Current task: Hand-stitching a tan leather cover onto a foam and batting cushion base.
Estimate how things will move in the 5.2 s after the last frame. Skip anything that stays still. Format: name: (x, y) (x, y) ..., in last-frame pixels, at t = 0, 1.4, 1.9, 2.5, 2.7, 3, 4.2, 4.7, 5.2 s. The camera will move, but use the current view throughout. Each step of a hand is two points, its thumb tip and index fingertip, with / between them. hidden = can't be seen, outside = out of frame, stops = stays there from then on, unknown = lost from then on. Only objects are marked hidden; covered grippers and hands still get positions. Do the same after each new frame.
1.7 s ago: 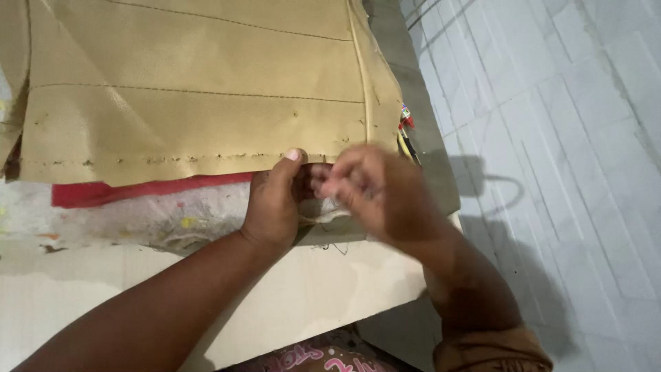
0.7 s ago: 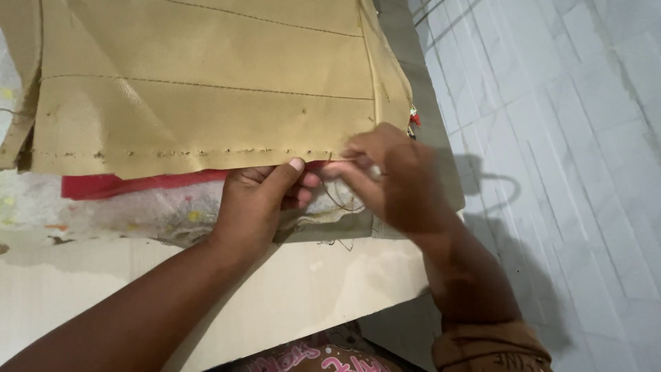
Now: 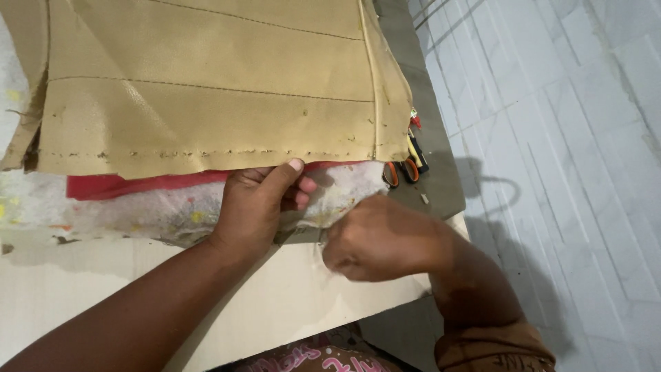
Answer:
needle with brown thread: (328, 253) (335, 154) (315, 153) (262, 319) (310, 242) (313, 154) (307, 244) (323, 151) (309, 154)
left hand: (300, 168)/(306, 178) (300, 166)/(307, 176) (301, 163)/(307, 177) (304, 161)/(313, 171) (285, 154)/(312, 172) (287, 150)/(307, 179) (291, 158)/(308, 174) (302, 163)/(310, 174) (282, 158)/(298, 178)
right hand: (334, 263)/(341, 268) (351, 150)/(341, 154) (329, 151)/(326, 154) (265, 311)/(270, 318) (322, 254)/(307, 256) (295, 166)/(317, 158) (315, 274)/(311, 242) (356, 151)/(342, 156) (329, 153)/(320, 152)

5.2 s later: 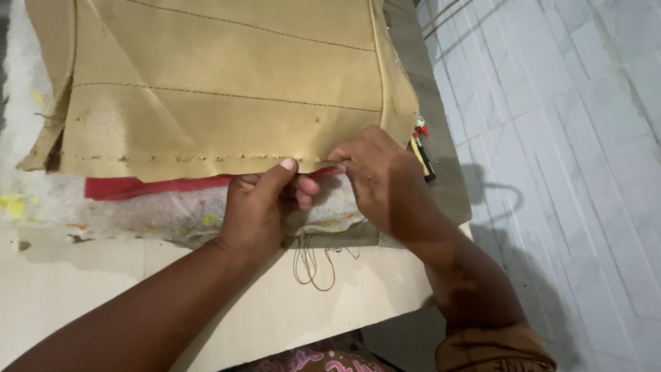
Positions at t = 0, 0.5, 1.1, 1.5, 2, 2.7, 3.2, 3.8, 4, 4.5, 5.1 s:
needle with brown thread: (322, 160) (301, 158) (261, 270) (319, 169) (309, 233) (309, 169) (311, 284) (325, 160) (317, 159) (306, 155) (300, 155)
left hand: (296, 163)/(311, 183) (302, 171)/(307, 180) (305, 170)/(312, 171) (305, 169)/(312, 177) (301, 163)/(313, 171) (298, 164)/(306, 176) (296, 162)/(308, 174) (305, 171)/(308, 177) (307, 170)/(310, 176) (273, 159)/(286, 175) (272, 159)/(287, 176)
right hand: (342, 160)/(333, 159) (332, 160)/(332, 156) (271, 288)/(254, 280) (294, 192)/(316, 164) (307, 247)/(310, 255) (296, 177)/(306, 170) (324, 288)/(317, 278) (358, 167)/(342, 163) (349, 165)/(331, 168) (328, 151)/(320, 152) (314, 156)/(314, 150)

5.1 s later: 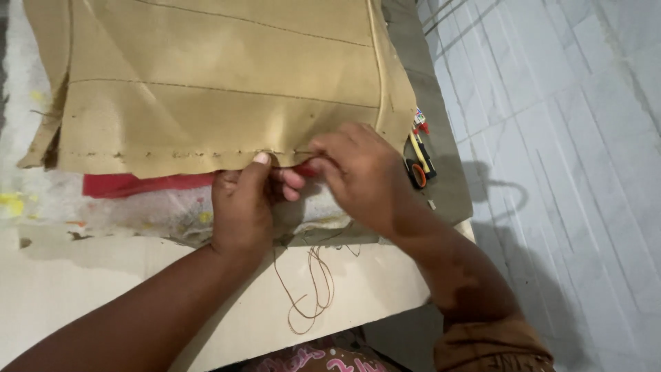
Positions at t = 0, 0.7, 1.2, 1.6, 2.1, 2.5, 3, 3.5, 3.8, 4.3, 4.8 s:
needle with brown thread: (297, 152) (247, 147) (282, 248) (294, 169) (321, 219) (286, 175) (282, 178) (315, 182) (288, 154) (280, 153) (259, 155)
left hand: (270, 156)/(285, 173) (278, 157)/(275, 194) (258, 162)/(263, 185) (256, 150)/(275, 176) (261, 154)/(286, 174) (264, 158)/(283, 176) (260, 163)/(283, 174) (278, 166)/(287, 175) (284, 163)/(288, 170) (237, 155)/(275, 188) (245, 156)/(276, 177)
right hand: (311, 152)/(311, 147) (266, 151)/(273, 144) (288, 250)/(292, 253) (265, 187)/(288, 162) (316, 232)/(333, 223) (279, 163)/(285, 157) (281, 170)/(290, 173) (334, 180)/(309, 180) (326, 153)/(305, 157) (294, 155)/(301, 148) (283, 150)/(271, 150)

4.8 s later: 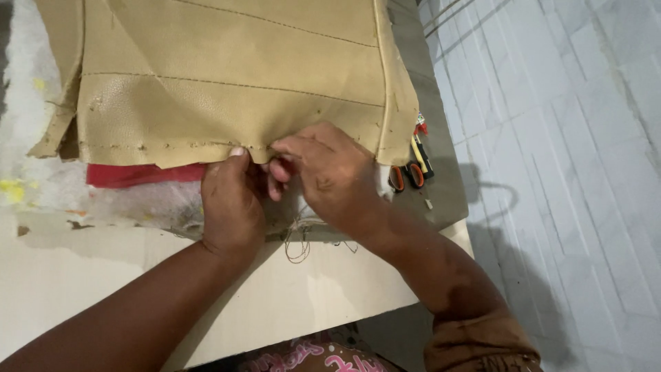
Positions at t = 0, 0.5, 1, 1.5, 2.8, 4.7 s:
tan leather cushion cover with padding: (236, 81) (235, 70) (238, 75) (243, 79) (236, 71) (193, 121)
needle with brown thread: (263, 149) (217, 139) (149, 278) (304, 195) (425, 121) (373, 261)
left hand: (248, 150)/(278, 172) (263, 161)/(245, 192) (256, 137)/(283, 173) (264, 145)/(284, 167) (265, 153)/(275, 180) (9, 191)/(10, 157)
right hand: (287, 144)/(275, 145) (238, 129)/(240, 135) (181, 277)/(159, 294) (304, 191)/(298, 200) (434, 127)/(429, 121) (438, 95)/(416, 130)

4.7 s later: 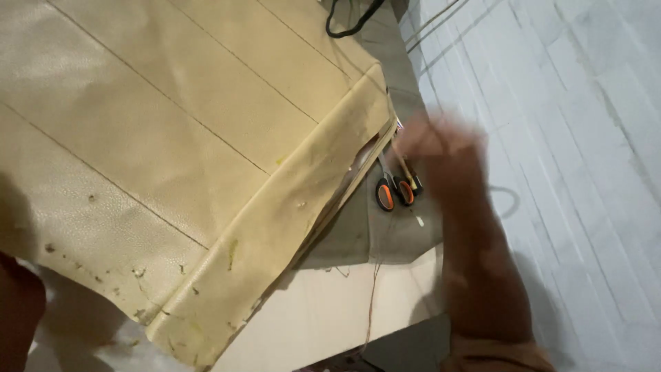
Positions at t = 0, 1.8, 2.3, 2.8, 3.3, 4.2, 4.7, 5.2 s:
tan leather cushion cover with padding: (181, 145) (232, 90) (193, 89) (192, 86) (189, 81) (192, 56) (181, 46) (182, 44)
left hand: outside (230, 135)/(215, 71) (245, 175)/(282, 163) (263, 188)/(253, 178) (262, 172)/(271, 154) (271, 163)/(291, 138) (281, 158)/(286, 149) (272, 152)/(281, 142)
right hand: (421, 116)/(402, 151) (311, 165)/(311, 137) (292, 247)/(316, 203) (308, 184)/(327, 168) (309, 169)/(320, 149) (307, 176)/(314, 139) (306, 176)/(316, 140) (301, 158)/(305, 142)

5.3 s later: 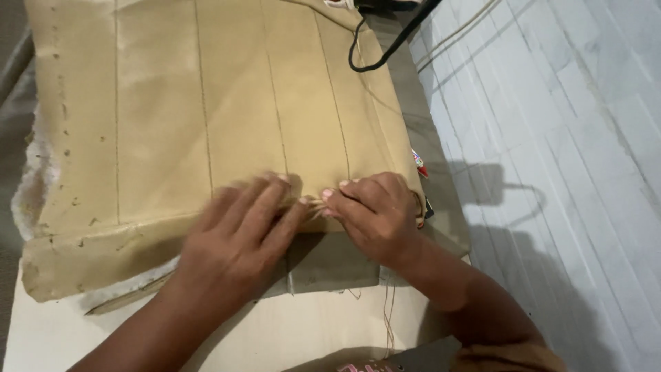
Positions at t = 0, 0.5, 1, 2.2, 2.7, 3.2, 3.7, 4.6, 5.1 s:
left hand: (294, 224)/(299, 200) (230, 254)/(214, 237) (195, 308)/(177, 245) (144, 264)/(154, 246) (145, 257)/(154, 235) (265, 262)/(259, 239) (295, 232)/(278, 237) (318, 202)/(326, 190) (321, 199)/(323, 193)
right hand: (323, 205)/(327, 195) (252, 232)/(251, 224) (237, 238)/(254, 227) (162, 275)/(164, 222) (219, 254)/(203, 234) (314, 229)/(315, 216) (321, 238)/(329, 222) (380, 210)/(384, 183) (374, 201)/(374, 183)

